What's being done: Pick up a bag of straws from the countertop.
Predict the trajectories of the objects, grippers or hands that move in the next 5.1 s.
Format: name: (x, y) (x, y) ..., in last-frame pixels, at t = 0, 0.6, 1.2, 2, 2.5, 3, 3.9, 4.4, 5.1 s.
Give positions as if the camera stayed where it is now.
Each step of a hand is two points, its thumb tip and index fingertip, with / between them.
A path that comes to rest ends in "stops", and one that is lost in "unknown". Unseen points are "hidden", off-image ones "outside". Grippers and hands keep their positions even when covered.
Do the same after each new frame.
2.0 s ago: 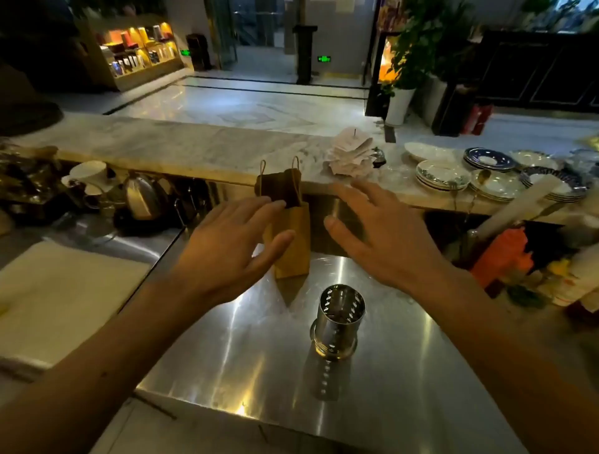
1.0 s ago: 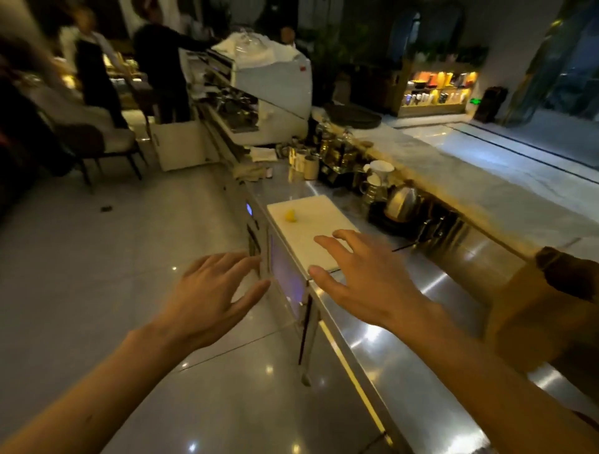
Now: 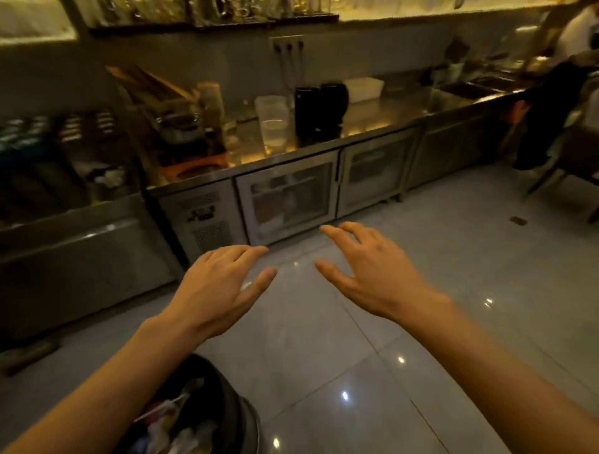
clear zip bag of black straws: hidden outside outside outside outside outside outside outside (7, 104)
left hand: (274, 268)/(266, 250) (186, 217)/(173, 216) (58, 154)/(52, 160) outside outside outside outside outside outside
right hand: (319, 258)/(324, 220) (220, 206)/(214, 184) (87, 149)/(80, 133) outside outside outside outside outside (15, 96)/(39, 79)

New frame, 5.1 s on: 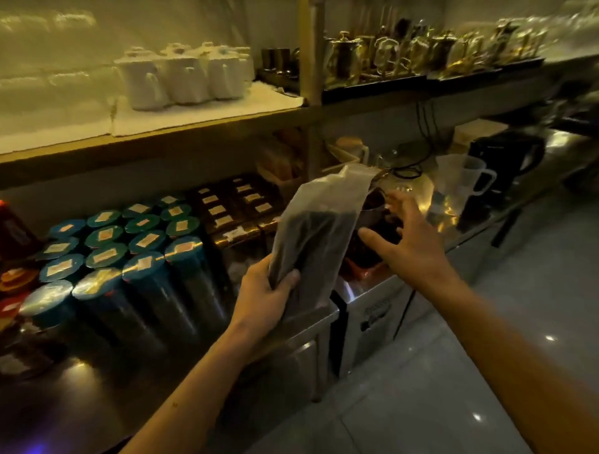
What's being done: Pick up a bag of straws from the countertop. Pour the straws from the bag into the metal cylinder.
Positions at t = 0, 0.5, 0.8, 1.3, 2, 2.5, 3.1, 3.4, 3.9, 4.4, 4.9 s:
clear zip bag of black straws: (316, 239) (563, 267) outside outside outside outside hidden hidden hidden hidden hidden
left hand: (310, 267)/(312, 257) (549, 291)/(545, 275) outside outside outside outside unknown
right hand: (366, 233)/(391, 196) outside outside outside outside unknown

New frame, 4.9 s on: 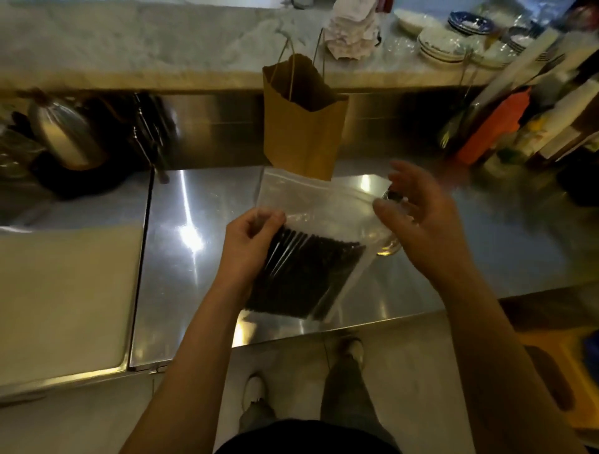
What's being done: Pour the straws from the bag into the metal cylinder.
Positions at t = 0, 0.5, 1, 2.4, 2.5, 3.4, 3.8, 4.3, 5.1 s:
clear zip bag of black straws: (314, 248) (372, 211) (379, 210) (345, 231) (343, 232) (329, 228) (328, 229) (327, 228) (340, 211)
left hand: (278, 213)/(285, 219) (338, 184)/(349, 201) (341, 177)/(334, 184) (329, 195)/(325, 197) (328, 197)/(321, 196) (318, 203)/(318, 193) (319, 202)/(315, 194) (319, 197)/(311, 185) (338, 184)/(335, 188)
right hand: (377, 201)/(391, 166) (391, 169)/(379, 159) (390, 168)/(383, 169) (340, 204)/(335, 203) (341, 206)/(333, 203) (330, 200)/(321, 189) (330, 201)/(317, 193) (330, 194)/(323, 193) (345, 188)/(338, 186)

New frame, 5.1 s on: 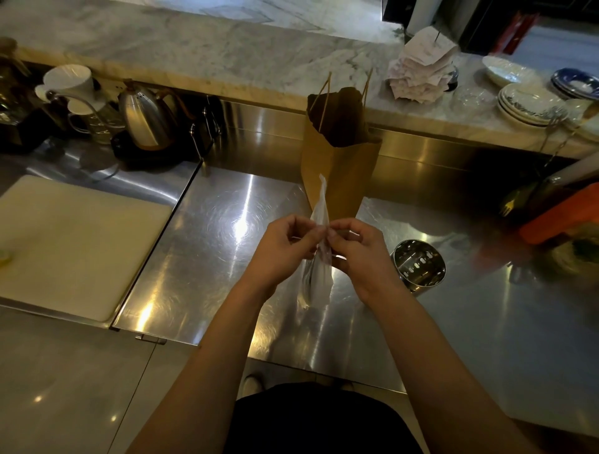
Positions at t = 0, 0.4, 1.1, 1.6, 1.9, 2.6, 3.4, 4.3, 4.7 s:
clear zip bag of black straws: (317, 255) (324, 253) (323, 242) (319, 249) (319, 249) (318, 245) (329, 246) (312, 237) (303, 238)
left hand: (321, 227)/(320, 229) (317, 225)/(325, 239) (295, 225)/(297, 234) (303, 229)/(304, 236) (282, 227)/(279, 234) (274, 217)/(280, 210) (285, 227)/(286, 231) (261, 226)/(270, 231) (264, 223)/(287, 231)
right hand: (330, 233)/(325, 228) (332, 232)/(323, 227) (361, 222)/(357, 220) (339, 230)/(343, 224) (355, 229)/(355, 219) (355, 205)/(348, 199) (359, 190)/(343, 191) (340, 220)/(336, 218) (319, 209)/(317, 210)

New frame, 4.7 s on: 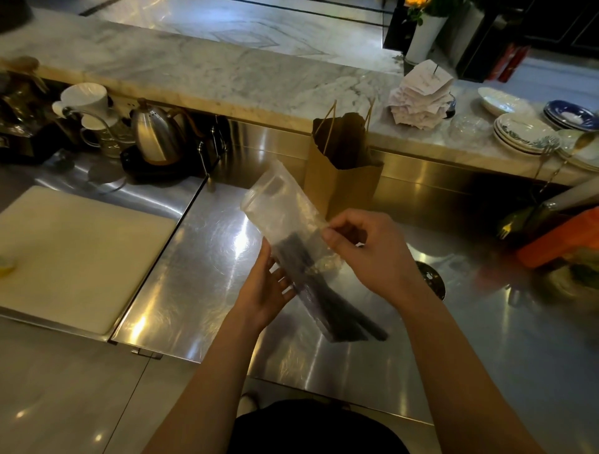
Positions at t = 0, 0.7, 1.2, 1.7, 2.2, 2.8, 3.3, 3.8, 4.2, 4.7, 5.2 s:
clear zip bag of black straws: (307, 257) (302, 259) (303, 265) (301, 262) (306, 255) (312, 254) (373, 264) (498, 293) (543, 310) (569, 303) outside
left hand: (269, 240)/(290, 249) (281, 245)/(295, 247) (271, 243)/(293, 250) (270, 242)/(292, 245) (281, 251)/(296, 250) (293, 256)/(297, 254) (347, 268)/(350, 267) (452, 313)/(446, 299) (484, 325)/(463, 306) (504, 319)/(490, 311) (522, 308)/(491, 297)
right hand: (324, 230)/(322, 232) (316, 250)/(321, 256) (316, 247)/(311, 250) (318, 243)/(312, 246) (335, 230)/(332, 236) (379, 258)/(376, 253) (433, 332)/(426, 319) (535, 386)/(519, 347) (593, 381)/(597, 350) outside outside

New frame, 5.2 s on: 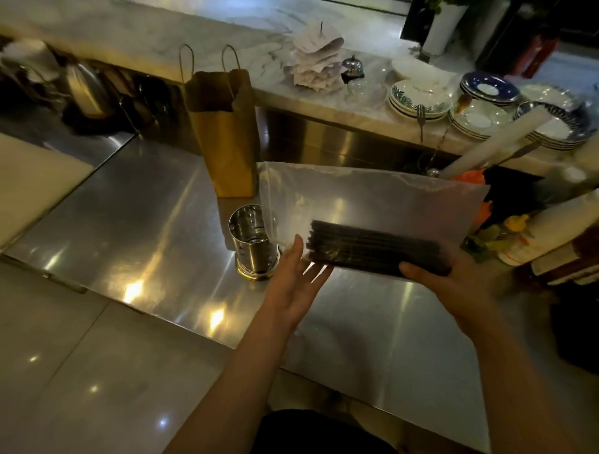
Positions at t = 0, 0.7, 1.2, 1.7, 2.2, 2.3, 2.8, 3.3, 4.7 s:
clear zip bag of black straws: (367, 223) (345, 204) (340, 195) (338, 184) (320, 182) (314, 181) (294, 171) (278, 148) (258, 139)
left hand: (302, 239)/(306, 239) (284, 231)/(299, 234) (280, 225)/(298, 230) (287, 245)/(293, 240) (265, 247)/(236, 210) (268, 247)/(243, 207) (272, 236)/(262, 211) (269, 228)/(265, 213) (265, 225)/(264, 214)
right hand: (402, 265)/(413, 242) (388, 242)/(391, 217) (387, 231)/(389, 209) (384, 222)/(385, 199) (369, 215)/(369, 192) (365, 214)/(366, 188) (344, 192)/(343, 165) (325, 162)/(330, 130) (305, 136)/(307, 111)

